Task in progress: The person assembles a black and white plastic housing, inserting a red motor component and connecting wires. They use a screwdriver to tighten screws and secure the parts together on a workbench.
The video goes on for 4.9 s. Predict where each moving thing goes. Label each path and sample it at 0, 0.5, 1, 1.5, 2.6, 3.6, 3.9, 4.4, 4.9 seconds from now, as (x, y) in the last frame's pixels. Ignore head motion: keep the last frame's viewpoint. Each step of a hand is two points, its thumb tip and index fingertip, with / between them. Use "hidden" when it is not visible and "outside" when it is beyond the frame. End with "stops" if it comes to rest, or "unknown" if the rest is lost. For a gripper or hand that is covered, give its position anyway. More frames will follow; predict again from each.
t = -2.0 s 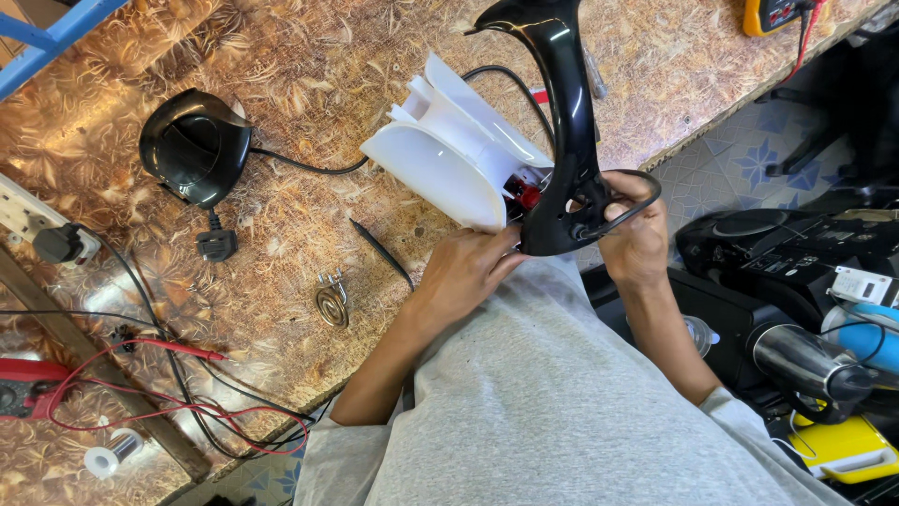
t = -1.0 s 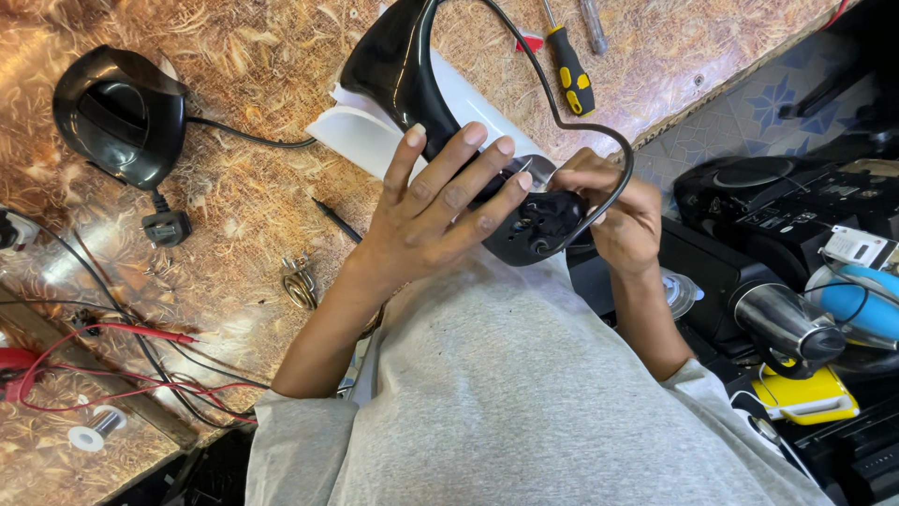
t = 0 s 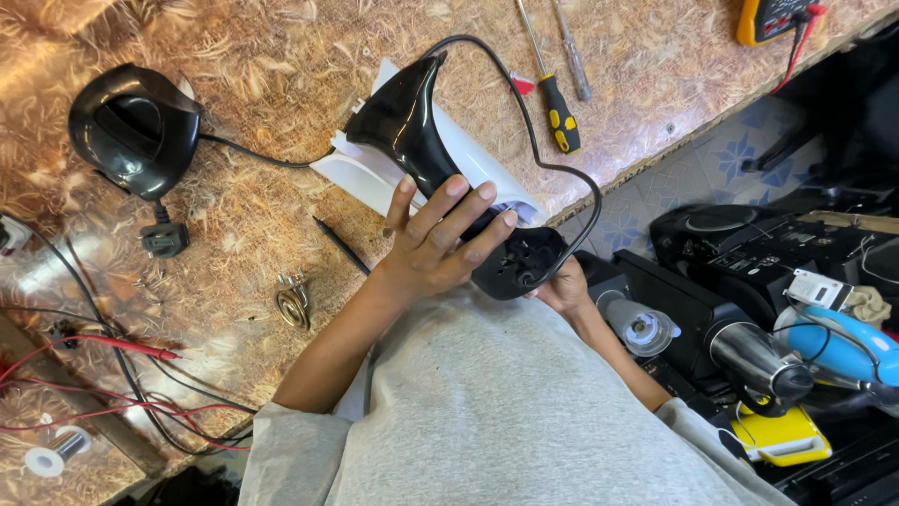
white plastic housing: (426, 152) (425, 166) (436, 160) (434, 174) (424, 169) (382, 191) (371, 196) (365, 196) (377, 189)
glossy black curved handle cover: (435, 171) (428, 180) (427, 185) (419, 192) (415, 209) (462, 185) (506, 191) (505, 202) (509, 209)
left hand: (465, 245)/(524, 218) (456, 262)/(513, 231) (458, 263)/(503, 234) (451, 273)/(507, 240) (459, 275)/(404, 268) (464, 268)/(448, 261) (445, 279)/(440, 277) (443, 279)/(450, 276) (445, 282)/(445, 287)
right hand: (530, 250)/(516, 248) (521, 246)/(511, 229) (517, 259)/(516, 229) (543, 266)/(529, 211) (512, 245)/(507, 205) (486, 289)/(497, 239) (511, 280)/(496, 249) (516, 278)/(496, 258) (523, 283)/(504, 268)

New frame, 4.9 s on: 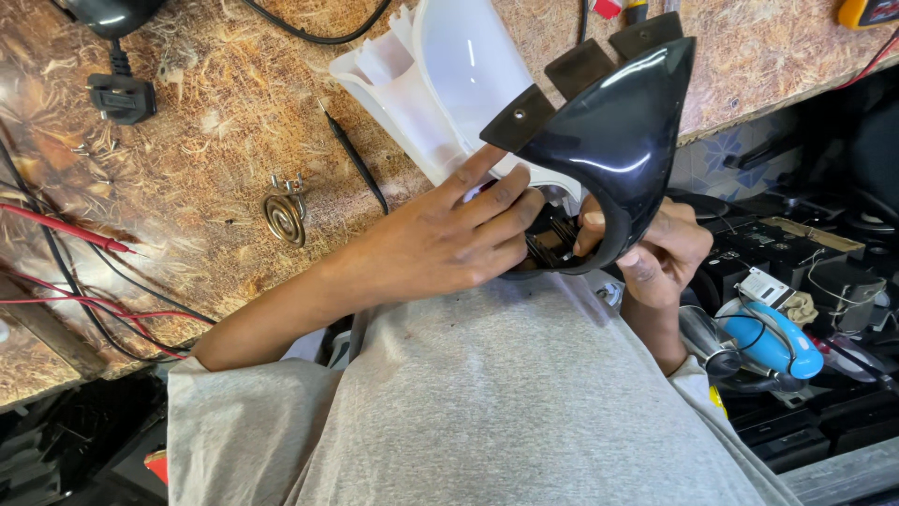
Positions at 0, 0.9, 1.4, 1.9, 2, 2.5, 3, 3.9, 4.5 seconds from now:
white plastic housing: (452, 91) (432, 88) (418, 99) (431, 106) (432, 106) (435, 99) (430, 107) (430, 119) (422, 121)
glossy black curved handle cover: (621, 155) (597, 153) (574, 125) (579, 124) (575, 127) (582, 121) (620, 97) (634, 107) (632, 121)
left hand: (506, 227)/(505, 232) (500, 238)/(537, 234) (565, 232)/(570, 245) (533, 235)/(533, 248) (525, 234)/(531, 245) (529, 223)/(527, 221) (509, 218)/(522, 222) (446, 246)/(475, 243) (451, 253)/(482, 240)
right hand: (619, 247)/(587, 224) (614, 262)/(592, 249) (616, 242)/(586, 201) (613, 233)/(588, 187) (604, 230)/(582, 189) (570, 257)/(565, 216) (552, 256)/(550, 216) (533, 254)/(533, 223) (521, 255)/(515, 231)

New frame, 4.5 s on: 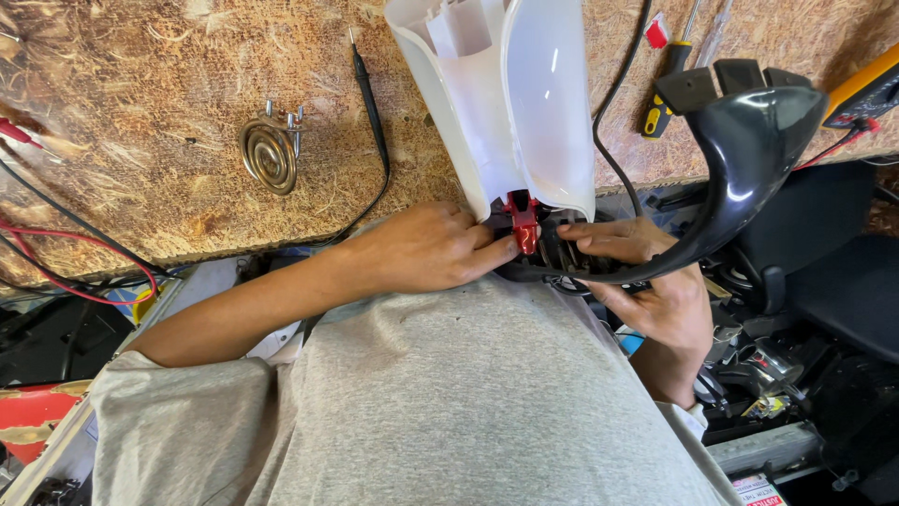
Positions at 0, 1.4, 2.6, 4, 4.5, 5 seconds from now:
white plastic housing: (501, 101) (511, 100) (516, 91) (513, 81) (530, 68) (568, 53)
glossy black curved handle cover: (742, 176) (776, 205) (794, 227) (714, 229) (761, 205) (865, 154)
small red component: (524, 225) (524, 220) (529, 220) (527, 221) (549, 205) (597, 184)
left hand: (483, 246)/(517, 241) (489, 239)/(526, 231) (496, 257)/(516, 237) (481, 250)/(494, 242) (505, 236)/(528, 219) (531, 206)/(575, 200)
right hand: (575, 271)/(579, 247) (562, 281)/(552, 268) (580, 289)/(553, 237) (571, 291)/(534, 235) (602, 285)/(573, 206) (645, 245)/(608, 193)

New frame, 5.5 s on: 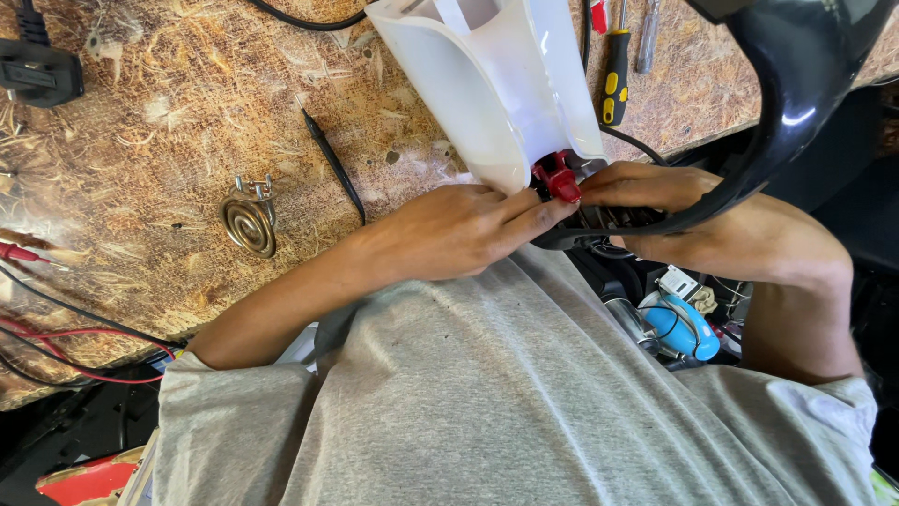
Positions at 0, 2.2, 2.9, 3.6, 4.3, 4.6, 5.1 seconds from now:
white plastic housing: (494, 82) (512, 51) (511, 51) (510, 52) (521, 48) stops
glossy black curved handle cover: (794, 112) (800, 60) (790, 35) (796, 40) (804, 46) (800, 41) (778, 42)
left hand: (502, 213)/(567, 201) (585, 137)/(616, 107) (608, 120)/(610, 123) (607, 108)/(635, 100) (610, 133)/(627, 133) (613, 127)/(630, 120) (630, 132)/(640, 117)
right hand: (612, 242)/(569, 200) (638, 211)/(606, 168) (641, 194)/(625, 174) (646, 177)/(653, 151) (657, 164)/(691, 89) (657, 167)/(685, 91) (638, 182)/(648, 162)

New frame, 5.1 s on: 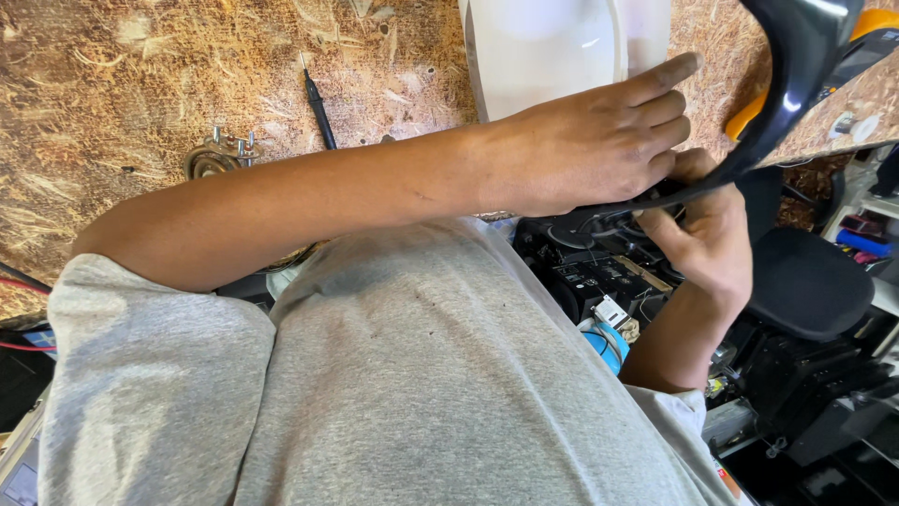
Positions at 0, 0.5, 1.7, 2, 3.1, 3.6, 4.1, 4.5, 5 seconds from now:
white plastic housing: (562, 53) (562, 51) (556, 33) (554, 29) (556, 26) (563, 20) (557, 29) stops
glossy black curved handle cover: (789, 96) (786, 81) (759, 75) (757, 71) (760, 72) (748, 60) (749, 49) (751, 43) (749, 38)
left hand: (651, 151)/(661, 139) (643, 160)/(654, 145) (632, 145)/(649, 132) (628, 155)/(654, 129) (639, 146)/(640, 143) (622, 145)/(660, 114) (701, 198)/(680, 100) (693, 174)/(683, 99) (680, 186)/(687, 94)
right hand: (642, 202)/(654, 184) (635, 214)/(639, 190) (647, 202)/(645, 182) (640, 202)/(641, 182) (633, 194)/(637, 182) (619, 190)/(654, 186) (619, 192)/(653, 202) (618, 187)/(645, 183) (655, 193)/(671, 192)

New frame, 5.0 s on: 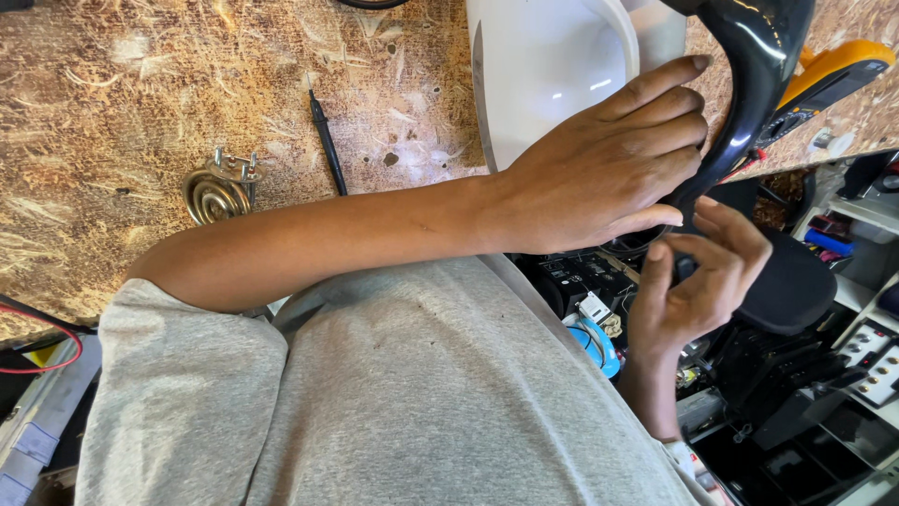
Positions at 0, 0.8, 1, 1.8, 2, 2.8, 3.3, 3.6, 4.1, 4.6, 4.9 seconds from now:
white plastic housing: (565, 67) (561, 65) (558, 65) (563, 67) (566, 68) (568, 44) (583, 73) (584, 79) (578, 88) (598, 127) (603, 131)
glossy black curved handle cover: (751, 98) (748, 104) (746, 101) (724, 127) (711, 132) (719, 111) (724, 126) (737, 125) (700, 130) (638, 160) (644, 161)
small red component: hidden hidden hidden hidden hidden hidden (641, 202) (639, 203) (619, 204) (600, 214) (606, 214)
left hand: (680, 228)/(691, 145) (687, 220)/(685, 152) (687, 216)/(691, 145) (678, 235)/(672, 176) (688, 233)/(672, 189) (676, 184)/(674, 171) (593, 207)/(639, 196) (594, 214)/(606, 191) (625, 257)/(623, 209) (613, 263)/(588, 233) (620, 262)/(591, 235)
right hand: (660, 242)/(673, 236) (594, 235)/(613, 220) (593, 227)/(612, 215) (641, 240)/(675, 224) (633, 235)/(669, 186) (625, 222)/(645, 191) (634, 221)/(645, 195) (634, 209)/(661, 189) (638, 220)/(660, 205) (694, 175)/(695, 150) (641, 152)/(628, 127)

